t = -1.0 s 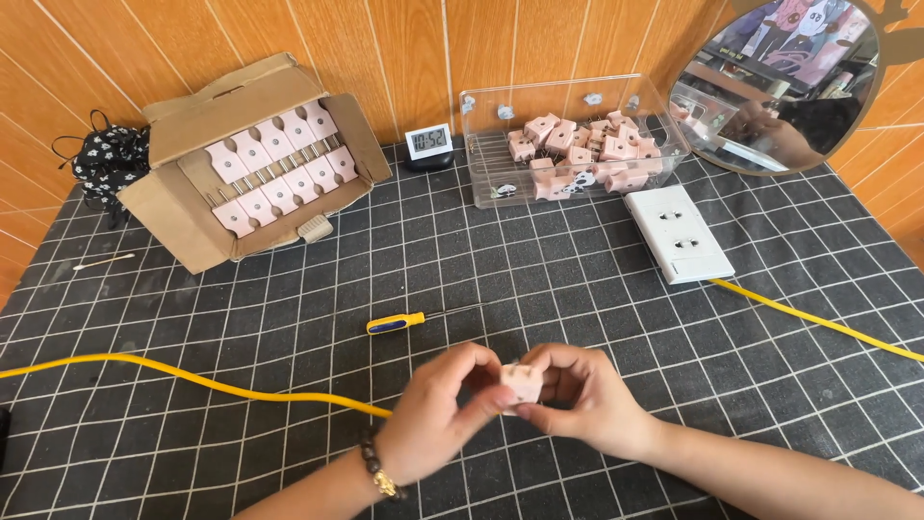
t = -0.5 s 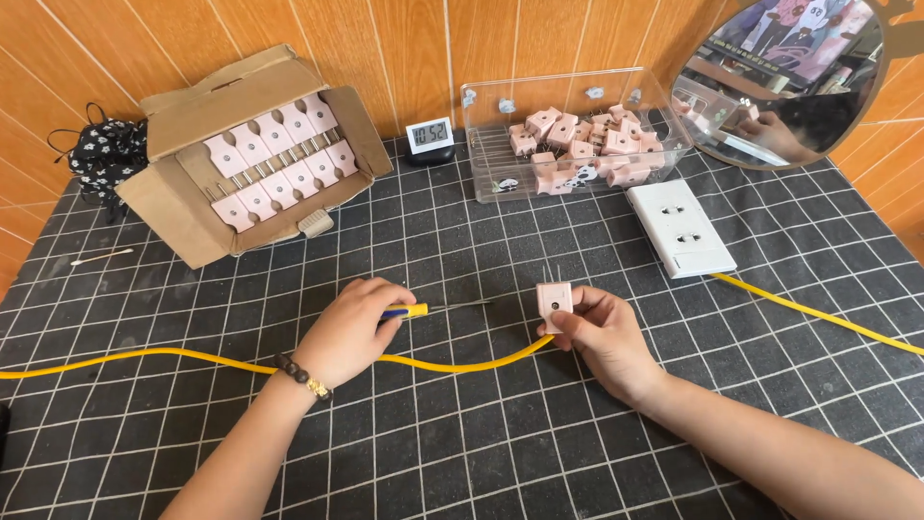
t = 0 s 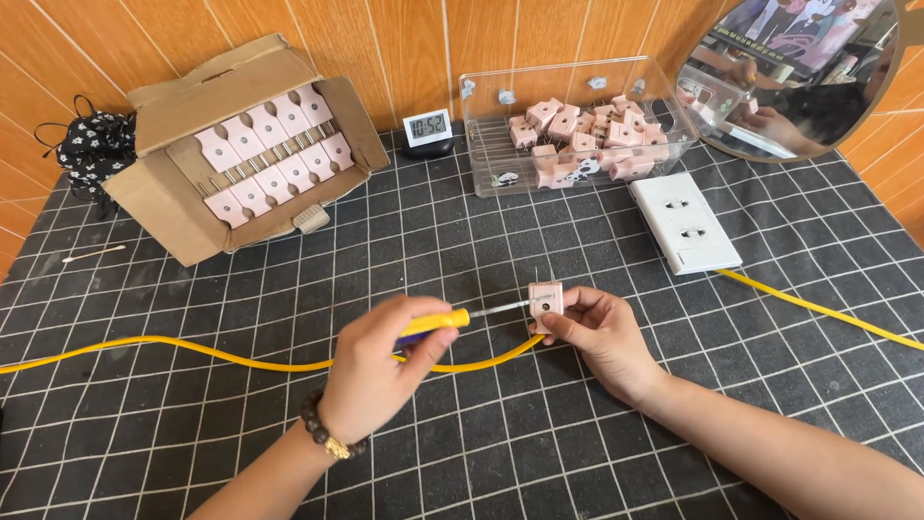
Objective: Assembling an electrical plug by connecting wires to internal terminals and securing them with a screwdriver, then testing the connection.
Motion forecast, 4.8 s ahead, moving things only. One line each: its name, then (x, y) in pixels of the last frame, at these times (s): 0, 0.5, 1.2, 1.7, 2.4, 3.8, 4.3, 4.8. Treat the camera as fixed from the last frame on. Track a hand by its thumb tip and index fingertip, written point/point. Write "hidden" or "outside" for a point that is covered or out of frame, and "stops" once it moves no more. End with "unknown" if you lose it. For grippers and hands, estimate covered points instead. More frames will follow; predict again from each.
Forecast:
pink plug with yellow cord: (546, 303) (543, 306) (532, 313) (539, 309) (531, 316) (536, 313) (531, 318) (539, 309)
yellow and blue screwdriver: (452, 319) (461, 346) (473, 353) (455, 349) (470, 361) (465, 360) (468, 366) (463, 358)
left hand: (453, 337)/(449, 313) (467, 356)/(454, 340) (475, 376)/(476, 352) (459, 359)/(457, 348) (484, 380)/(465, 368) (471, 375)/(466, 360) (478, 383)/(470, 361) (466, 373)/(467, 349)
right hand: (544, 321)/(544, 311) (541, 324)/(540, 314) (531, 339)/(535, 326) (536, 330)/(537, 319) (530, 339)/(533, 326) (532, 338)/(538, 325) (528, 340)/(532, 329) (535, 331)/(539, 318)

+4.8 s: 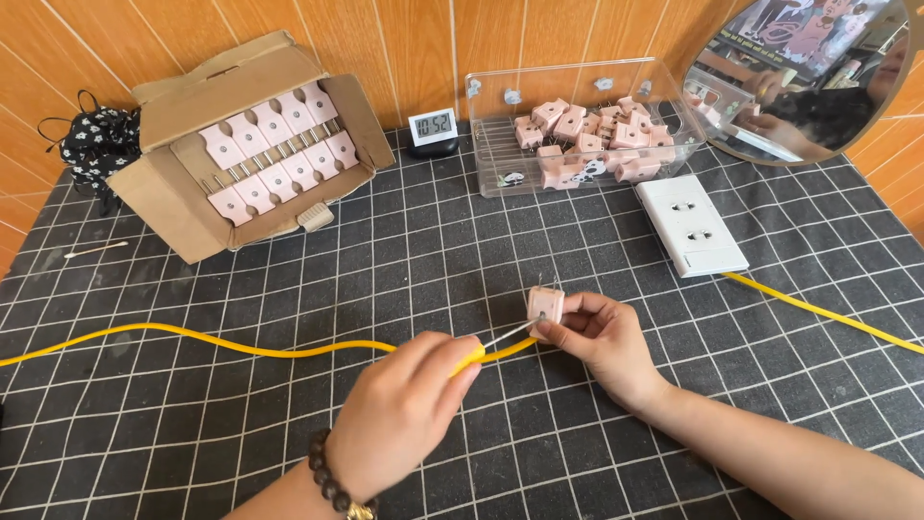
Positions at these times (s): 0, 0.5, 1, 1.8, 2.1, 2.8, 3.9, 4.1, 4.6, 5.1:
yellow and blue screwdriver: (472, 355) (468, 348) (476, 358) (482, 358) (474, 349) (479, 352) (466, 339) (475, 343) (470, 338) (401, 293)
left hand: (474, 371)/(476, 346) (471, 360)/(467, 342) (482, 370)/(475, 355) (499, 389)/(485, 344) (486, 373)/(476, 341) (484, 373)/(482, 353) (461, 353)/(459, 341) (472, 360)/(470, 355) (471, 352)/(472, 340) (401, 303)/(411, 291)
right hand: (542, 330)/(545, 317) (550, 324)/(545, 304) (545, 331)/(548, 315) (539, 335)/(545, 321) (537, 336)/(543, 323) (535, 339)/(541, 325) (532, 337)/(536, 325) (532, 335)/(536, 323) (531, 332)/(537, 323) (547, 309)/(530, 290)

